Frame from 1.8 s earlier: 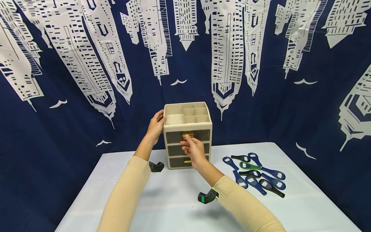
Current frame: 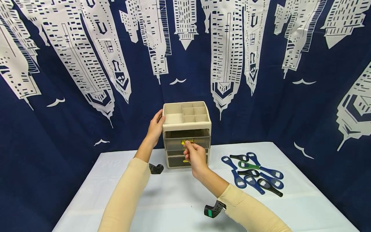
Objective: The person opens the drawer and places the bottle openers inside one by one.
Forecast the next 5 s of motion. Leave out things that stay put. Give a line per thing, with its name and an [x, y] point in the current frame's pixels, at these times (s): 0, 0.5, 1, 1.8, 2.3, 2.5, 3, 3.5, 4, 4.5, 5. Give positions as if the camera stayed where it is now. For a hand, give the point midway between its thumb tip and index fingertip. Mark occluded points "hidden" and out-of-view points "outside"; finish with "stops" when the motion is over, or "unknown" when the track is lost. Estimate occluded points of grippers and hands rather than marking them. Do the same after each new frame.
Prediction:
top translucent drawer with yellow handle: [187, 142] [188, 144] [188, 146] [190, 150] stops
right hand: [188, 144] [189, 146] [189, 149] [191, 156] [192, 158] [192, 159] [198, 163] [224, 161] [239, 168] [239, 178] [239, 177]

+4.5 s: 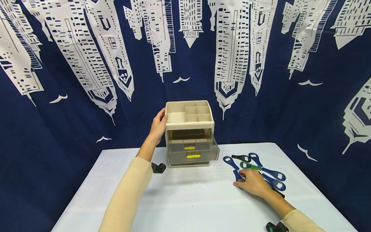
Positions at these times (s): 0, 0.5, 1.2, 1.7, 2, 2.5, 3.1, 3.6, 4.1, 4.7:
blue bottle opener: [239, 178] [238, 176] [235, 164] [234, 143] [218, 136] [193, 136] [178, 149] stops
right hand: [241, 178] [240, 177] [241, 164] [237, 145] [222, 138] [197, 139] [179, 134] [188, 137] [203, 137] [220, 141]

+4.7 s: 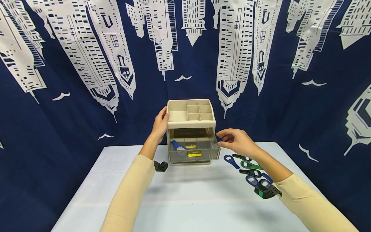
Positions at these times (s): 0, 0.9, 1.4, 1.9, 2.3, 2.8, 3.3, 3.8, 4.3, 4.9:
blue bottle opener: [254, 182] [254, 182] [255, 183] [253, 182] [252, 179] [248, 166] [238, 138] [212, 127] [195, 130] [182, 141]
right hand: [222, 140] [248, 169] [254, 180] [253, 180] [253, 178] [248, 165] [239, 139] [214, 129] [196, 131] [186, 130]

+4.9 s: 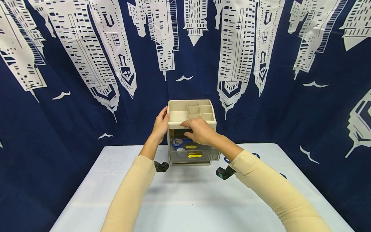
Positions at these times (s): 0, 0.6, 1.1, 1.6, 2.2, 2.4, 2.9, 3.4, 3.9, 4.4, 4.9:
black bottle opener: [251, 173] [251, 173] [251, 173] [251, 173] [251, 173] [251, 173] [253, 173] [252, 173] [250, 174] [247, 161] [244, 143]
right hand: [186, 130] [197, 131] [216, 132] [231, 140] [250, 158] [253, 164] [257, 175] [257, 175] [255, 177] [253, 164] [249, 145]

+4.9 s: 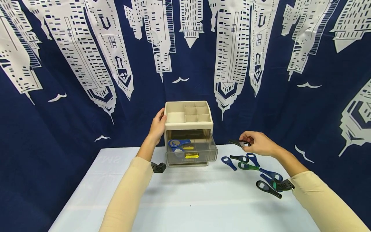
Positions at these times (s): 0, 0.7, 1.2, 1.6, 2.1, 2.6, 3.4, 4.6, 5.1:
top translucent drawer with yellow handle: [191, 151] [191, 151] [191, 151] [191, 151] [191, 151] [191, 151] [190, 150] [188, 140] [188, 138]
black bottle opener: [240, 143] [209, 131] [193, 147] [193, 147] [193, 147] [193, 147] [193, 147] hidden hidden
right hand: [246, 146] [217, 133] [201, 135] [202, 137] [200, 152] [195, 164] [195, 154] [192, 141] [192, 139]

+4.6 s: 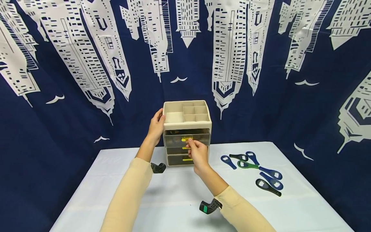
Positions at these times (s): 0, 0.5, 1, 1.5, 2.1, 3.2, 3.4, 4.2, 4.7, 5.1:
middle translucent drawer with yellow handle: [187, 150] [187, 150] [187, 150] [187, 150] [187, 148] [187, 149] [187, 151] [188, 156] [189, 159] [188, 161]
right hand: [191, 141] [191, 139] [191, 135] [191, 137] [191, 150] [191, 150] [191, 152] [192, 156] [192, 160] [192, 164]

